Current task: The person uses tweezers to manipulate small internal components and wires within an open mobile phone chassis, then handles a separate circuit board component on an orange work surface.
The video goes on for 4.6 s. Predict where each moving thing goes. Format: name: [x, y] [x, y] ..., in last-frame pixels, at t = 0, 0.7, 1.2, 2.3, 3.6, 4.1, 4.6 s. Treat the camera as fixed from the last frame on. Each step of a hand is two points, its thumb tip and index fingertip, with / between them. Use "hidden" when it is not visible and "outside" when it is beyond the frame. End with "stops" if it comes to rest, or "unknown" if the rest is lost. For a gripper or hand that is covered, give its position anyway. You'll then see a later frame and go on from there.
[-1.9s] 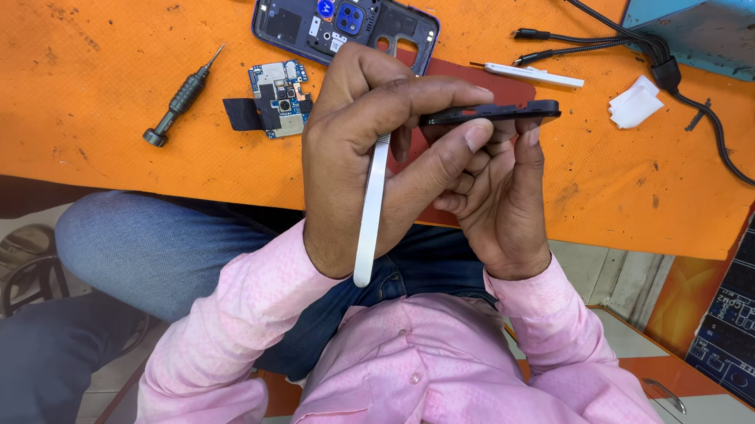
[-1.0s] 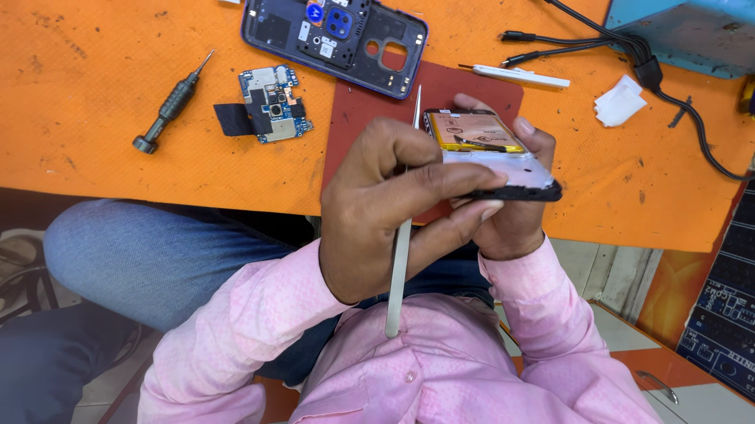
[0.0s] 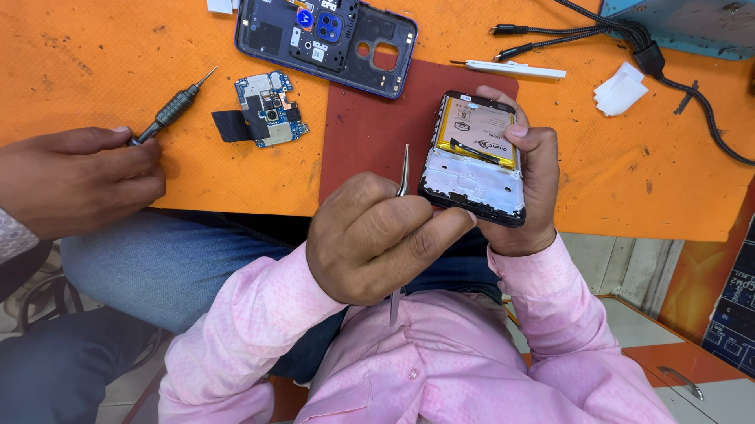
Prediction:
open phone chassis with battery: [475, 157] [463, 163] [481, 159] [456, 173] stops
metal tweezers: [402, 192] [386, 208] [380, 210] [361, 232] [362, 233] stops
left hand: [436, 235]/[461, 214] [426, 234]/[444, 217] [408, 232]/[443, 216] [437, 220]/[410, 202] [431, 216]/[409, 204] [434, 222]/[415, 207] [437, 222]/[419, 207]
right hand: [522, 130]/[481, 91] [505, 139]/[459, 108] [542, 140]/[517, 90] [494, 149]/[446, 118] [495, 147]/[448, 114] [491, 150]/[442, 116] [490, 150]/[443, 118]

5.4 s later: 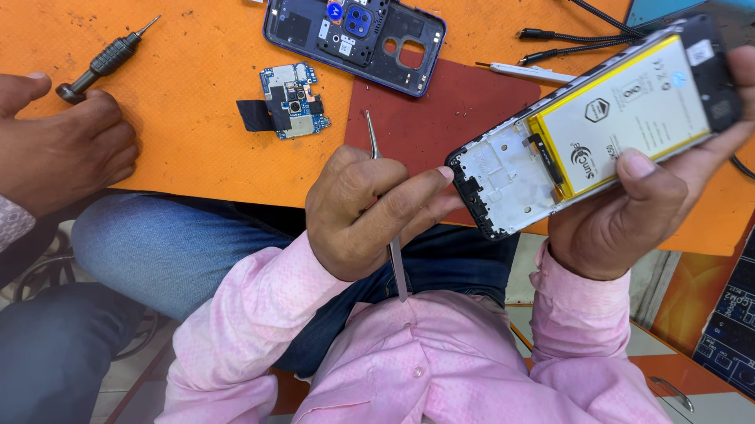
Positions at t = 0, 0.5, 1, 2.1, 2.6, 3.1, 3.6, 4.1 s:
open phone chassis with battery: [596, 130] [589, 124] [472, 180] [470, 189] [467, 188] [476, 197] [469, 198] [556, 158]
metal tweezers: [387, 210] [386, 211] [390, 219] [387, 231] [376, 225] [364, 226] [354, 215] [373, 205]
left hand: [452, 206]/[441, 174] [445, 202]/[457, 181] [434, 225]/[452, 203] [442, 234]/[451, 203] [442, 220]/[436, 182] [446, 219]/[443, 171] [436, 210]/[428, 160] [432, 190]/[440, 146]
right hand: [640, 164]/[716, 72] [617, 167]/[688, 73] [521, 144]/[488, 110] [455, 215]/[498, 160] [464, 181]/[467, 155] [457, 189]/[462, 163] [453, 186]/[467, 167] [526, 183]/[538, 160]

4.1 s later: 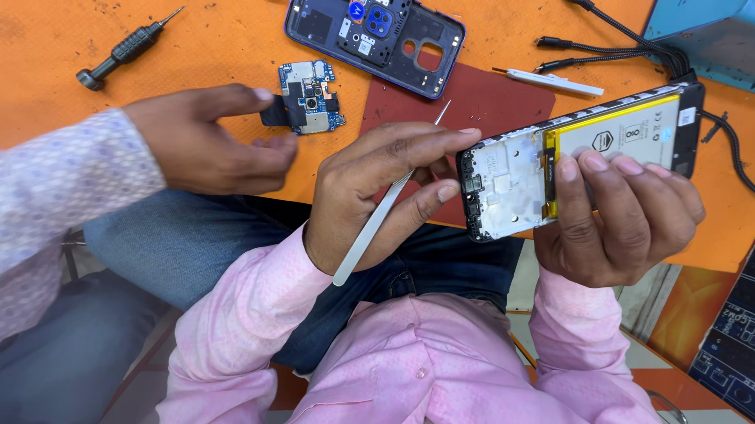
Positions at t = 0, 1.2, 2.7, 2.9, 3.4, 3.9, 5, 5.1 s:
open phone chassis with battery: [578, 159] [493, 139] [503, 189] [491, 197] [504, 225] [483, 233] [567, 167] [567, 165]
metal tweezers: [389, 198] [392, 242] [346, 218] [338, 213] [335, 205] [338, 210] [312, 194] [330, 196]
left hand: [450, 186]/[461, 142] [434, 209]/[418, 185] [392, 185]/[375, 160] [382, 177]/[367, 153] [375, 173]/[351, 148] [376, 170]/[346, 157] [362, 180]/[347, 167] [375, 187]/[364, 174]
right hand: [544, 183]/[557, 160] [485, 183]/[505, 130] [502, 226]/[523, 157] [520, 235]/[529, 175] [587, 209]/[577, 187] [560, 274]/[553, 240] [620, 186]/[619, 126] [651, 167]/[621, 113]

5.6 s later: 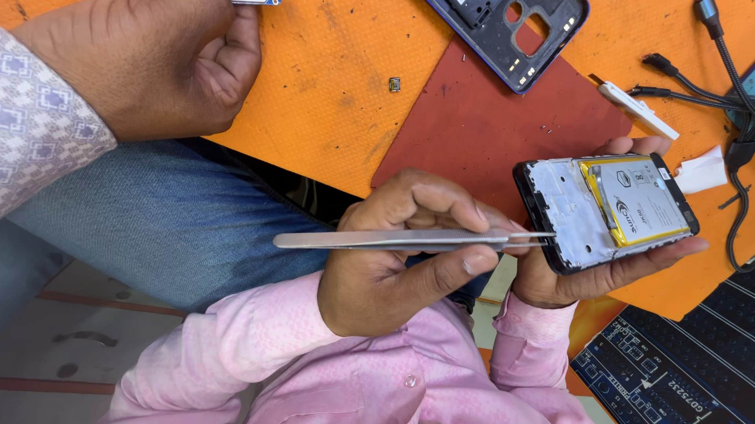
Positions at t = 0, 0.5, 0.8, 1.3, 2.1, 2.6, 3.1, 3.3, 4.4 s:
open phone chassis with battery: [608, 210] [589, 213] [587, 230] [583, 244] [573, 220] [543, 231] [526, 240] [532, 241] [545, 188]
metal tweezers: [410, 240] [383, 226] [380, 203] [380, 195] [367, 188] [341, 198] [355, 204] [360, 206] [359, 212]
left hand: [477, 257]/[459, 234] [450, 211]/[461, 190] [433, 193]/[442, 182] [431, 189]/[437, 173] [420, 180]/[422, 161] [405, 175]/[399, 156] [421, 172]/[415, 158] [425, 176]/[421, 150] [415, 173]/[415, 160]
right hand: [704, 248]/[647, 165] [676, 276]/[665, 191] [646, 309]/[688, 234] [629, 325]/[689, 250] [601, 308]/[693, 240] [515, 282]/[663, 263] [480, 279]/[550, 246] [488, 298]/[650, 288] [545, 230]/[634, 184]

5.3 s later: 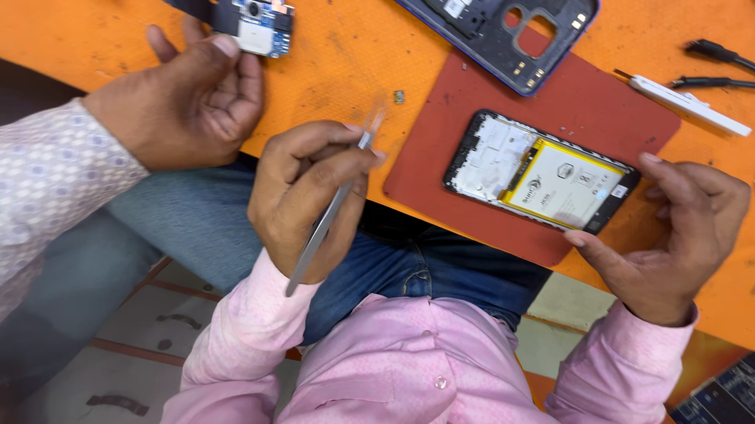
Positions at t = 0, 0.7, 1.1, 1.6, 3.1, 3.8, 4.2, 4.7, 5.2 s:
metal tweezers: [336, 203] [376, 78] [374, 105] stops
tiny square metal component: [399, 97] [399, 97] [410, 118] [427, 151] [435, 170] [425, 153] [430, 158] hidden hidden
left hand: [361, 164]/[367, 155] [375, 121]/[371, 83] [390, 116]/[390, 91] [410, 177]/[424, 162] [435, 185]/[430, 158] [427, 164]/[432, 141] [429, 164]/[438, 144] [439, 164]/[443, 153] [493, 185]/[536, 144]
right hand: [559, 228]/[646, 176] [574, 224]/[652, 183] [574, 225]/[658, 185] [592, 223]/[664, 191] [599, 222]/[657, 194] [596, 222]/[656, 194] [598, 228]/[659, 201] [607, 236]/[667, 207] [612, 240]/[670, 207]

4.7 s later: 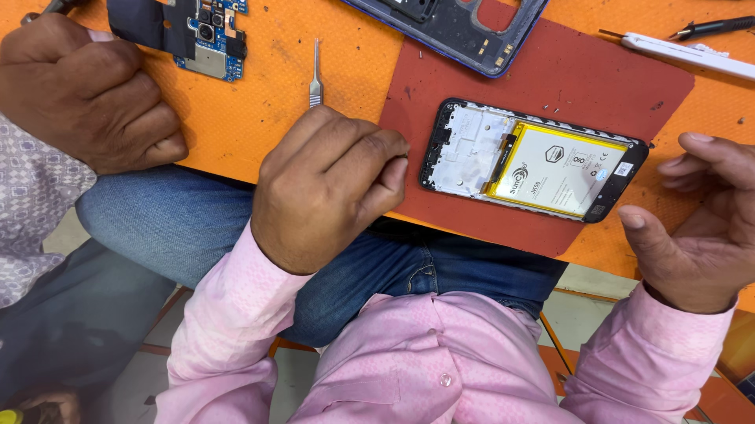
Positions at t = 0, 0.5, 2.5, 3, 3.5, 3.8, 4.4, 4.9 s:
blue phone circuit board: [210, 37] hidden hidden [484, 164] [464, 151] [489, 134] [476, 140] [490, 126]
left hand: [397, 159]/[394, 148] [459, 174]/[491, 123] unknown
right hand: [617, 211]/[689, 169] [623, 215]/[693, 169] [518, 113]/[535, 88] [450, 219]/[489, 101] [459, 198]/[539, 97] [470, 186]/[576, 80] [463, 176]/[534, 102] [472, 170]/[568, 67]

